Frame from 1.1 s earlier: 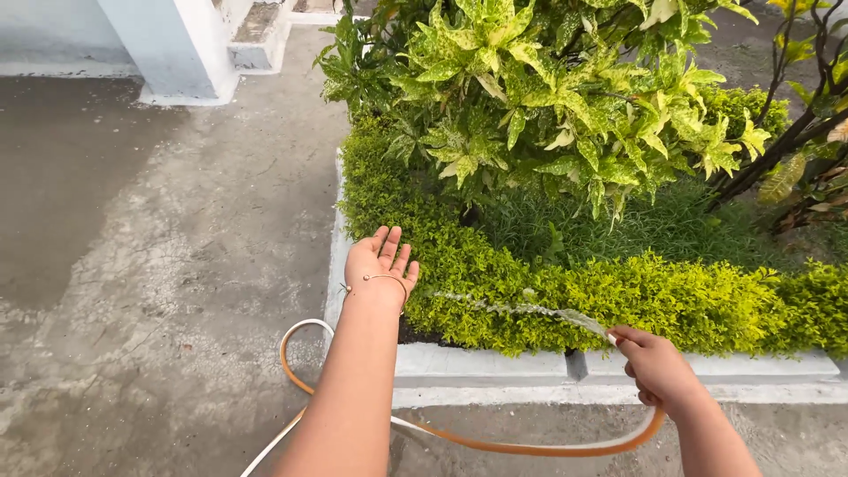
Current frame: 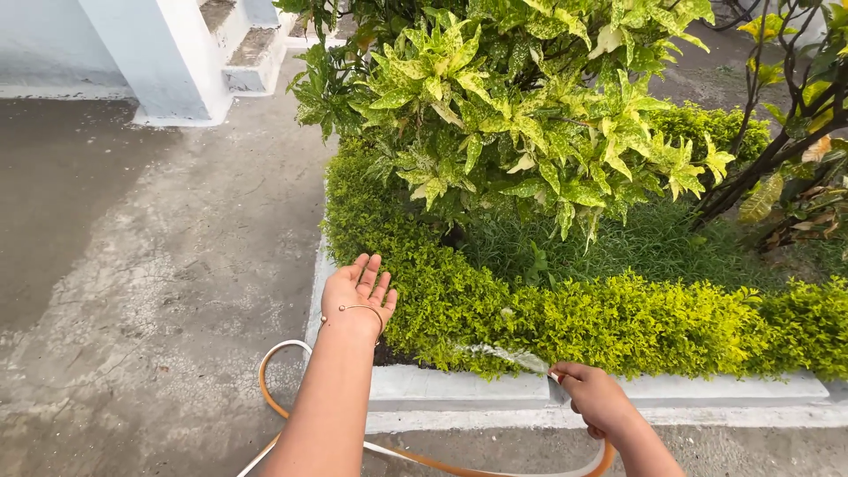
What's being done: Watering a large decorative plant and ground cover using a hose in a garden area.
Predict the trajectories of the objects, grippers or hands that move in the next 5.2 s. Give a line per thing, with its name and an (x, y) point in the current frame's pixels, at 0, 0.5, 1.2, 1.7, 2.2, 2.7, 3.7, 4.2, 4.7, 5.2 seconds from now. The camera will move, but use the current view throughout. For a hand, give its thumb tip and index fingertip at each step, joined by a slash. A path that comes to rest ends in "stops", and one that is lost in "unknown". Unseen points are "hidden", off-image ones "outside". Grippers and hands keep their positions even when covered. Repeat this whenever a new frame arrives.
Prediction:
orange and white garden hose: (510, 474) (511, 454) (575, 393) (532, 327) (550, 349) (563, 353) (513, 353) (529, 351) (560, 341) (603, 354)
left hand: (355, 267)/(365, 254) (354, 261)/(364, 249) (375, 254)/(383, 241) (383, 265)/(391, 253) (401, 278)/(408, 266) (399, 276)/(407, 266) (382, 298)/(391, 288) (384, 301)/(392, 290) (398, 300)/(404, 290) (440, 310)/(444, 298)
right hand: (566, 381)/(552, 370) (568, 369)/(554, 356) (546, 316)/(534, 303) (542, 330)/(535, 318) (554, 355)/(542, 341) (567, 358)/(558, 344) (521, 358)/(513, 340) (530, 363)/(520, 343) (565, 351)/(549, 335) (615, 358)/(594, 341)

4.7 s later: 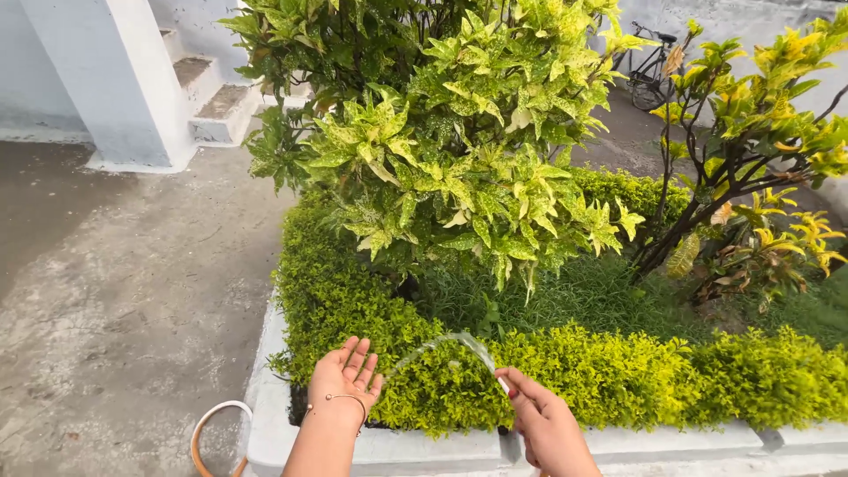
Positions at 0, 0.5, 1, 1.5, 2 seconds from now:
orange and white garden hose: (505, 387) (547, 400) outside outside outside
left hand: (346, 348)/(353, 338) (387, 357)/(393, 346) (379, 386)/(381, 370) (356, 369)/(360, 351) (364, 354)/(369, 342)
right hand: (509, 398)/(495, 381) (558, 404)/(539, 386) (592, 398)/(568, 381) (586, 408)/(568, 393) (581, 434)/(566, 421)

